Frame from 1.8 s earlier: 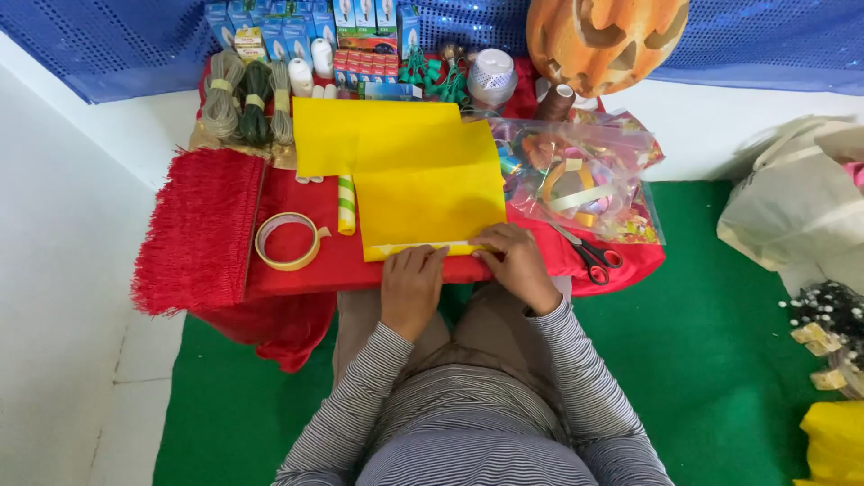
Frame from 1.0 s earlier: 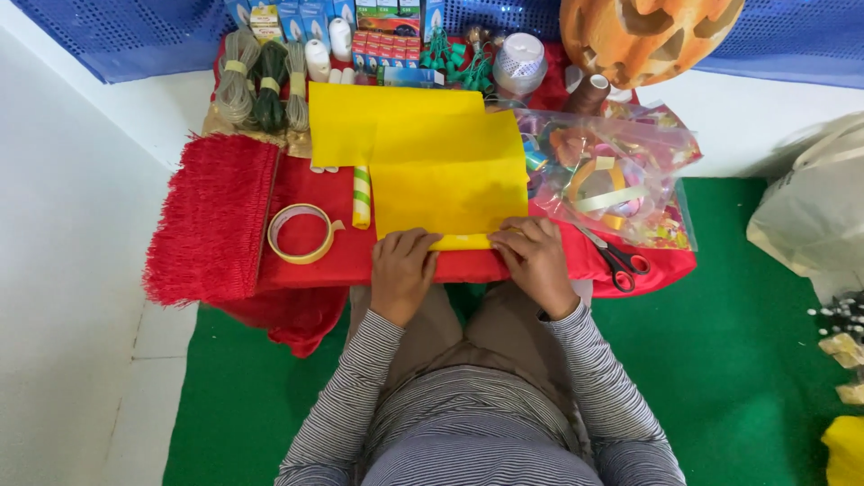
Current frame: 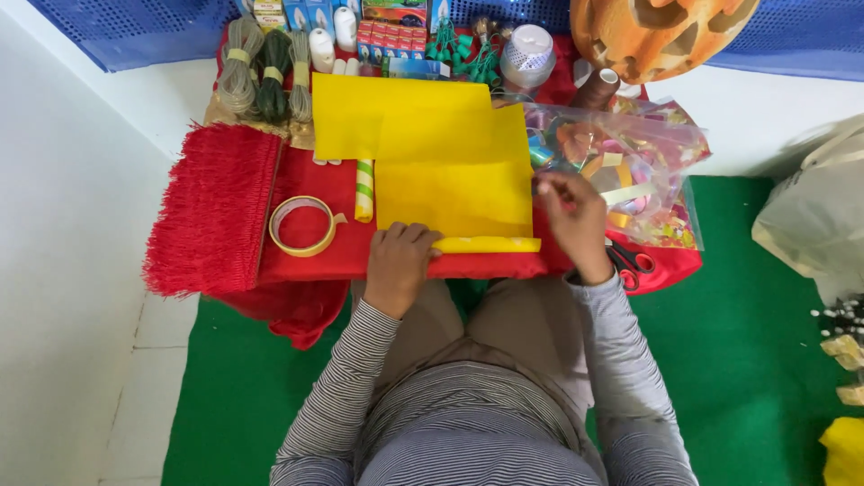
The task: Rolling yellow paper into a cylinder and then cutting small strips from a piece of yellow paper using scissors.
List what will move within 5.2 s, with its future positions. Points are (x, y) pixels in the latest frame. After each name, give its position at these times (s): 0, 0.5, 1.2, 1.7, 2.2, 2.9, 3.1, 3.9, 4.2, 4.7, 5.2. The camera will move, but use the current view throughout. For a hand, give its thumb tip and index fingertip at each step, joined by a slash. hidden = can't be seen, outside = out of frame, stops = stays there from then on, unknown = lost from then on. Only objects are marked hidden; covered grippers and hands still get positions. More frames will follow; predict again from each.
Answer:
yellow paper sheet with rolled edge: (454, 181) (458, 179) (461, 179) (459, 181) (459, 181) (460, 180) (459, 180) (458, 196) (460, 195) (472, 194) (464, 198)
left hand: (442, 247)/(440, 237) (442, 246)/(439, 237) (441, 243)/(438, 236) (438, 244)/(438, 238) (438, 247)/(438, 237) (415, 252)/(411, 231) (416, 249)/(413, 228) (430, 260)/(426, 238) (411, 257)/(412, 250) (406, 247)/(405, 236) (411, 256)/(412, 243)
right hand: (538, 185)/(538, 175) (531, 132)/(535, 132) (549, 165)/(546, 159) (492, 248)/(494, 242) (492, 250)/(491, 244) (493, 248)/(492, 238) (493, 248)/(492, 238) (492, 266)/(490, 255) (489, 271)/(486, 260) (489, 281)/(484, 269) (494, 265)/(490, 255)

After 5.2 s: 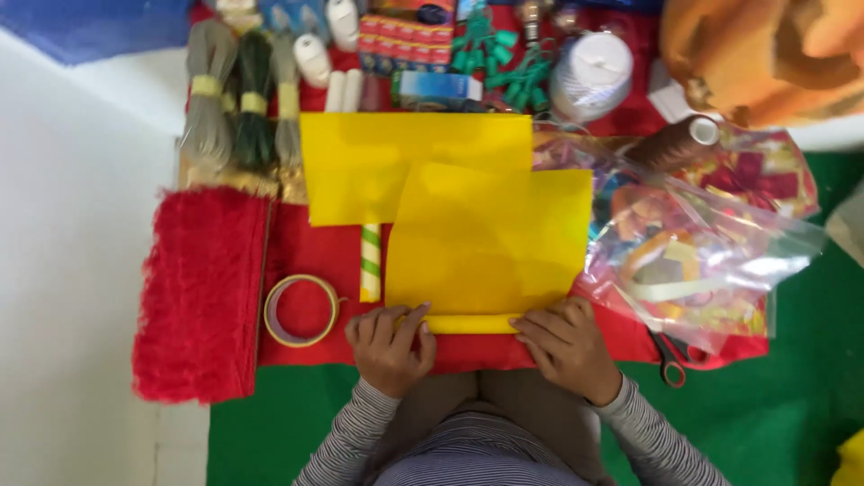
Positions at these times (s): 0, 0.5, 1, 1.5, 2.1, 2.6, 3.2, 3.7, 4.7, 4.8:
yellow paper sheet with rolled edge: (487, 251) (473, 224) (478, 216) stops
left hand: (423, 322)/(424, 304) (427, 298)/(428, 283) (434, 290)/(425, 266) (379, 290)/(405, 271) (445, 307)/(445, 291) (455, 295)/(450, 282) (454, 293)/(450, 276) (363, 292)/(357, 285) (472, 287)/(464, 272) (471, 289)/(465, 273)
right hand: (519, 333)/(515, 322) (512, 304)/(506, 294) (514, 294)/(510, 282) (515, 294)/(513, 287) (515, 296)/(515, 288) (526, 314)/(524, 278) (523, 304)/(524, 290) (526, 293)/(523, 287) (527, 289)/(523, 277) (526, 288)/(522, 277)

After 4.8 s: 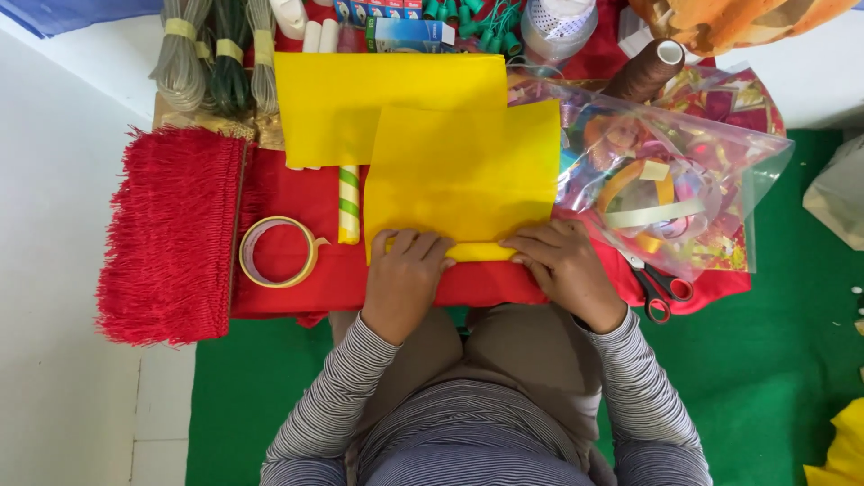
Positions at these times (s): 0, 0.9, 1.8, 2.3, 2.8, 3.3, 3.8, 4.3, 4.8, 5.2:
yellow paper sheet with rolled edge: (462, 185) (457, 201) (456, 193) (453, 189) (453, 201) (452, 204) (455, 211) (456, 208) (462, 212) (469, 215)
left hand: (455, 257)/(449, 242) (448, 266)/(444, 259) (462, 259)/(458, 247) (457, 253)/(454, 237) (460, 259)/(454, 245) (458, 262)/(448, 247) (454, 271)/(451, 249) (456, 271)/(449, 250) (461, 276)/(452, 253) (465, 273)/(460, 259)
right hand: (510, 255)/(507, 243) (499, 280)/(500, 265) (500, 258)/(499, 242) (495, 254)/(496, 241) (498, 266)/(496, 249) (500, 264)/(492, 244) (575, 229)/(566, 209) (542, 182)/(541, 192) (551, 181)/(550, 194) (555, 182)/(554, 194)

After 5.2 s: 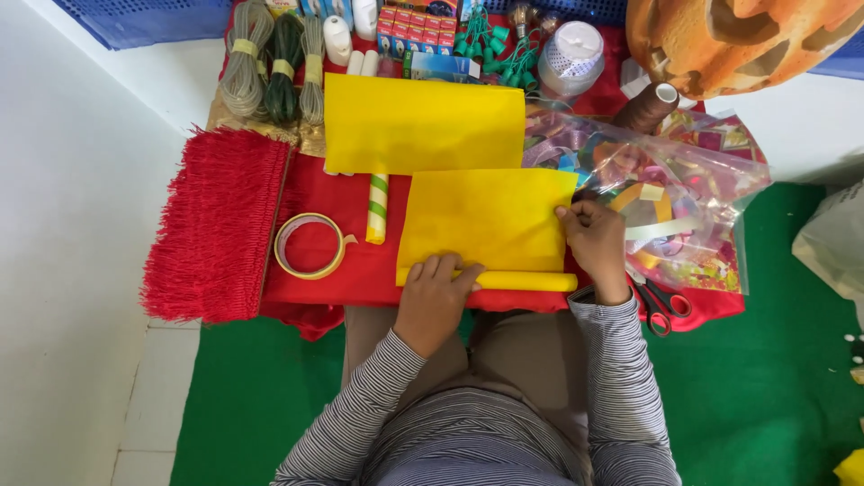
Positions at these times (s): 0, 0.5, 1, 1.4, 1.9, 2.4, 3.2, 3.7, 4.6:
yellow paper sheet with rolled edge: (486, 231) (491, 232) (489, 230) (489, 229) (489, 224) (491, 219) (491, 221) (482, 240) (481, 253)
left hand: (482, 282)/(477, 269) (487, 285)/(478, 267) (483, 271)/(470, 270) (484, 260)/(466, 266) (506, 276)/(503, 271) (498, 257)/(504, 240) (518, 273)/(503, 219) (522, 310)/(500, 244) (477, 276)/(488, 255)
right hand: (566, 206)/(564, 218) (571, 215)/(568, 222) (572, 293)/(581, 280) (533, 293)/(536, 280) (531, 275)/(530, 264) (538, 248)/(540, 241) (534, 250)/(537, 235) (533, 270)/(529, 254) (490, 286)/(484, 260)

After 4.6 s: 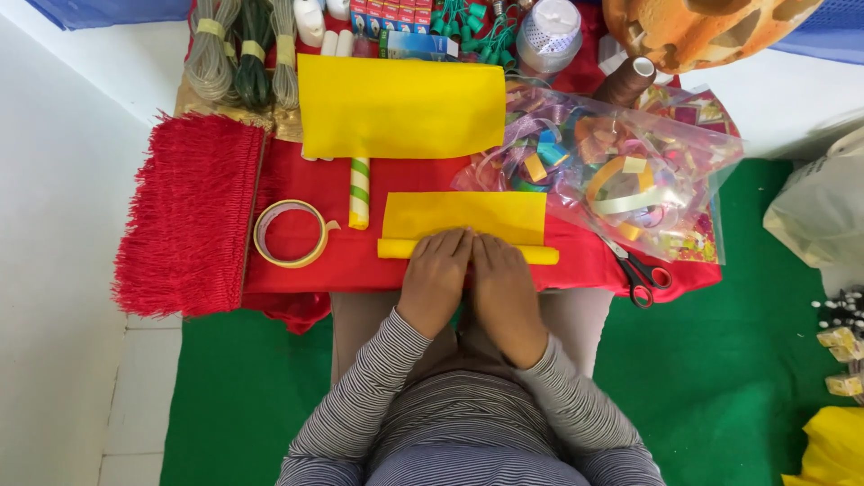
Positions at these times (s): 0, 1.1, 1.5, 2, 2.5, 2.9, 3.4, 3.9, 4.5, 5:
yellow paper sheet with rolled edge: (466, 231) (465, 232) (465, 230) (466, 226) (464, 224) (466, 221) (467, 216) (467, 211) (465, 204) (469, 202)
left hand: (463, 254)/(473, 232) (459, 258)/(474, 233) (478, 268)/(476, 227) (500, 290)/(478, 241) (494, 284)/(477, 229) (472, 270)/(476, 225) (475, 257)/(475, 209) (480, 235)/(475, 190) (482, 217)/(469, 169) (464, 205)/(449, 178)
right hand: (476, 264)/(469, 238) (492, 262)/(490, 256) (492, 258)/(491, 251) (496, 249)/(490, 241) (492, 248)/(489, 228) (494, 275)/(481, 240) (485, 261)/(482, 226) (483, 238)/(482, 207) (496, 210)/(495, 190) (498, 213)/(497, 186)

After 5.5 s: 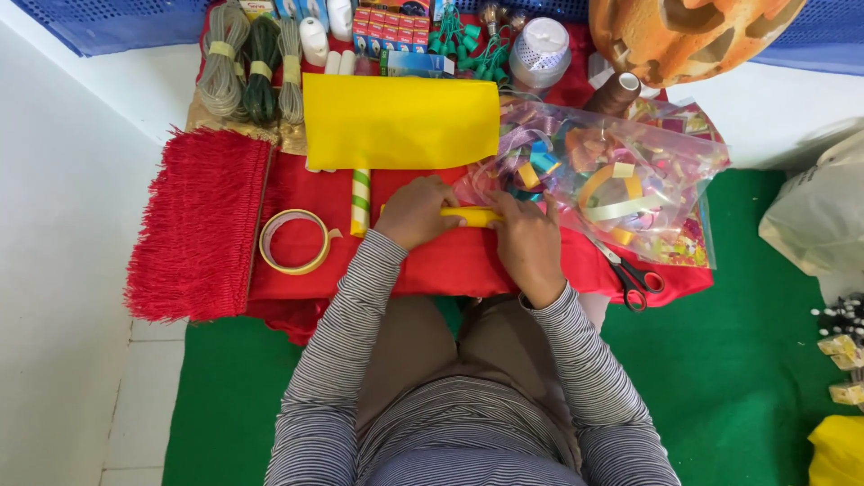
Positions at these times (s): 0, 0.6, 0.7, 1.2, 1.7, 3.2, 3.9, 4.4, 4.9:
small piece of cream tape: (622, 170) (622, 170) (622, 170) (622, 170) (622, 170) (616, 167) (615, 168) (623, 174) (559, 198)
left hand: (462, 221)/(454, 210) (457, 233)/(455, 222) (460, 228)/(458, 225) (463, 231)/(466, 218) (463, 236)/(462, 227) (462, 242)/(462, 226) (461, 242)/(462, 226) (462, 244)/(462, 227) (451, 244)/(456, 226)
right hand: (494, 225)/(493, 200) (490, 231)/(490, 222) (488, 232)/(491, 227) (492, 233)/(491, 233) (592, 202)/(591, 194) (638, 164)/(633, 164) (631, 168)/(626, 170) (643, 174)/(637, 176) (584, 200)/(572, 196)

